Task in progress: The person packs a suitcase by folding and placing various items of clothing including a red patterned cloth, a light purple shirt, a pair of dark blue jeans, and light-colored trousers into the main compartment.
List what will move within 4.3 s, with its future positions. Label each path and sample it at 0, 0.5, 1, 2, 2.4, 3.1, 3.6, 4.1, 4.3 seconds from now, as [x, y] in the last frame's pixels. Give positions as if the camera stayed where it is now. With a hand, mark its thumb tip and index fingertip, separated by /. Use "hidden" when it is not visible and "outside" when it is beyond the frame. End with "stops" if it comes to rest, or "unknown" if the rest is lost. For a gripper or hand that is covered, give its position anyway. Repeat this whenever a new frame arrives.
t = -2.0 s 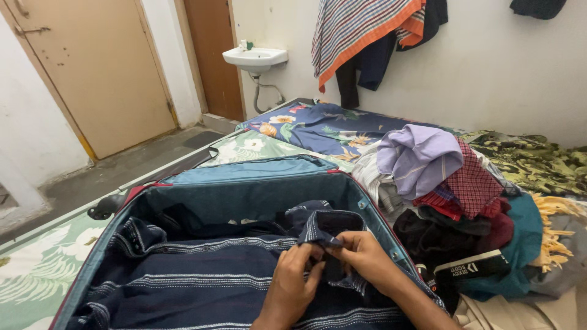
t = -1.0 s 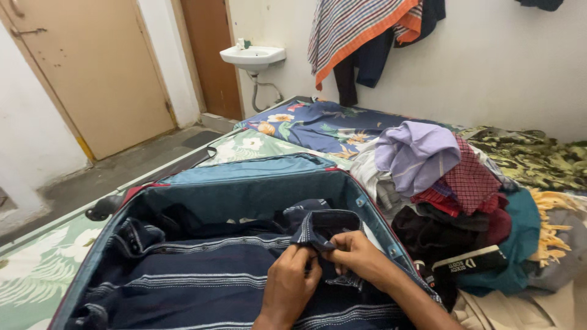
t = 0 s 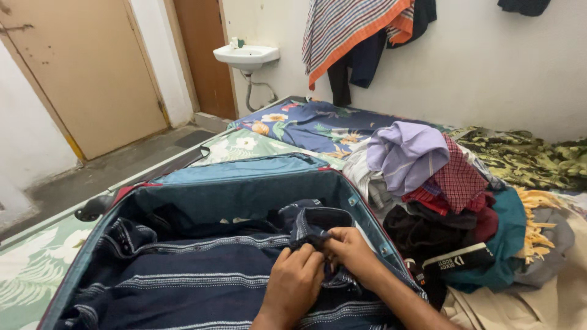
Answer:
left hand: [322, 266]/[322, 259] [303, 261]/[307, 229] [310, 261]/[319, 252] [294, 261]/[295, 240] [301, 254]/[299, 248] [291, 254]/[291, 249] [294, 252]/[290, 250] [269, 250]/[275, 224] [271, 250]/[279, 230]
right hand: [322, 239]/[321, 248] [350, 213]/[338, 217] [344, 218]/[337, 222] [304, 245]/[310, 238] [314, 246]/[307, 246] [312, 250]/[298, 244] [305, 254]/[302, 247] [304, 235]/[304, 234] [301, 240]/[304, 234]

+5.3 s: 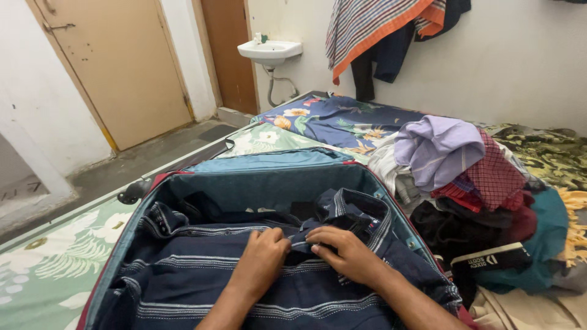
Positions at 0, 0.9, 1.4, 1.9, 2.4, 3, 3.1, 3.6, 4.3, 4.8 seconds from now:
navy shirt with white stripes: [271, 266] [268, 271] [272, 270] [271, 271] [272, 269] [274, 268] [276, 267] [280, 270] stops
left hand: [286, 251]/[286, 251] [285, 243]/[285, 240] [288, 239]/[285, 240] [286, 242]/[290, 232] [256, 237]/[269, 213] [261, 232]/[262, 231] [261, 233]/[261, 231] [265, 240]/[266, 235] [270, 241]/[272, 230] [270, 239]/[269, 226]
right hand: [314, 249]/[309, 240] [292, 245]/[299, 244] [296, 250]/[299, 243] [302, 243]/[305, 236] [298, 243]/[292, 235] [294, 244]/[287, 234] [286, 245]/[278, 235] [277, 240]/[271, 236] [278, 245]/[274, 241] [279, 241]/[278, 242]

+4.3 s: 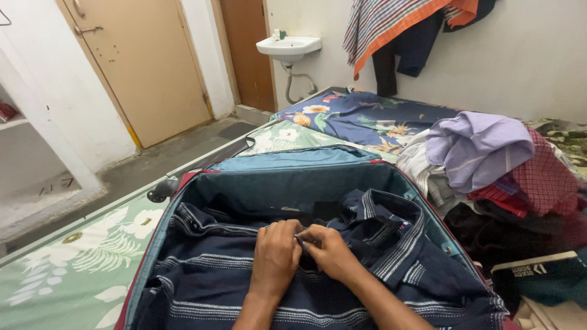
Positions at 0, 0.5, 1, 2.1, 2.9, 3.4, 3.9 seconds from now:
navy shirt with white stripes: [307, 270] [310, 269] [310, 270] [309, 271] [298, 275] [298, 278] [293, 276]
left hand: [297, 240]/[299, 229] [297, 239]/[296, 225] [297, 244]/[298, 235] [300, 236]/[297, 233] [267, 244]/[267, 236] [266, 244]/[266, 239] [264, 243]/[259, 236]
right hand: [304, 244]/[299, 240] [304, 240]/[304, 241] [308, 236]/[305, 241] [316, 223]/[312, 227] [292, 249]/[288, 236] [290, 246]/[280, 235] [283, 234]/[269, 225]

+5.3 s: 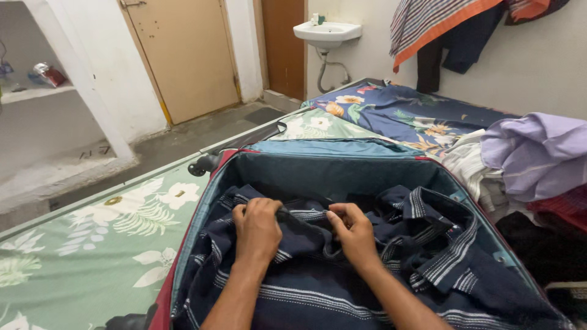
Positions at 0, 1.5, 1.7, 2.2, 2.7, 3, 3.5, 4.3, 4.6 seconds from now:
left hand: [274, 216]/[281, 200] [303, 223]/[302, 218] [299, 221]/[302, 220] [299, 221]/[302, 222] [297, 221]/[300, 221] [302, 225]/[306, 223] [307, 230]/[310, 226] [307, 229]/[306, 224] [304, 233]/[303, 225]
right hand: [329, 215]/[328, 211] [313, 228]/[311, 223] [311, 231]/[310, 230] [311, 233]/[308, 227] [310, 236]/[307, 225] [314, 236]/[310, 229] [315, 240]/[311, 233] [320, 232]/[316, 224] [319, 232]/[310, 223]

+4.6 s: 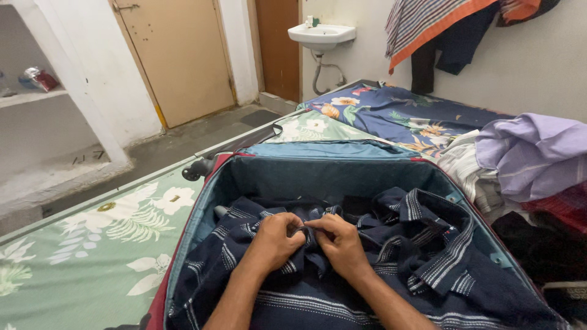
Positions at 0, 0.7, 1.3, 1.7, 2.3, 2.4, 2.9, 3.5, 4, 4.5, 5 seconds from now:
navy shirt with white stripes: [324, 268] [325, 268] [324, 269] [323, 270] [325, 270] [325, 268] [327, 263] [357, 254] [390, 219] [368, 246] [389, 236]
left hand: [301, 234]/[300, 225] [297, 229]/[296, 223] [301, 230]/[294, 232] [304, 230]/[300, 227] [307, 229]/[300, 229] [308, 228]/[300, 229] [252, 193]/[247, 189] [206, 187]/[210, 170] [220, 139]/[220, 132] [284, 237]/[266, 216] [372, 298]/[366, 236]
right hand: [316, 232]/[307, 223] [313, 234]/[306, 223] [313, 243]/[311, 233] [316, 239]/[312, 226] [316, 238]/[313, 228] [318, 232]/[318, 225] [343, 207]/[347, 196] [450, 221]/[439, 210] [497, 133]/[491, 122] [438, 306]/[427, 265] [549, 141]/[522, 148]

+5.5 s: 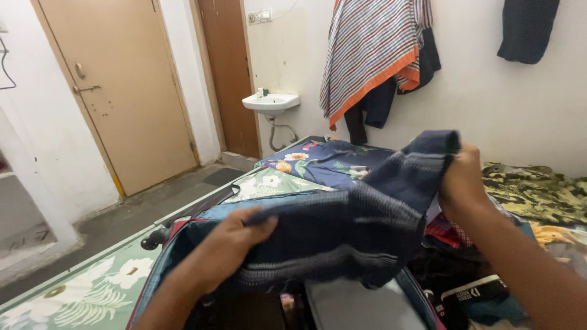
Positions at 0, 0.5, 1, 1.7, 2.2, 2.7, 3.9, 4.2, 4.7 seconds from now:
navy shirt with white stripes: [344, 229] [288, 170] [281, 281] [272, 284] [313, 238] [301, 231] [266, 289] [278, 281] [313, 216]
left hand: [271, 223]/[283, 218] [187, 84]/[172, 33] [248, 256]/[243, 253] [293, 308]/[296, 293] [290, 250]/[265, 174] [250, 218]/[247, 200] [249, 253]/[262, 263] [272, 245]/[278, 220] [252, 310]/[211, 252]
right hand: [428, 141]/[415, 144] [414, 85]/[418, 64] [345, 253]/[342, 236] [376, 228]/[374, 233] [364, 149]/[380, 131] [360, 186]/[376, 126] [312, 273]/[329, 262] [308, 292]/[302, 257] [400, 139]/[390, 125]

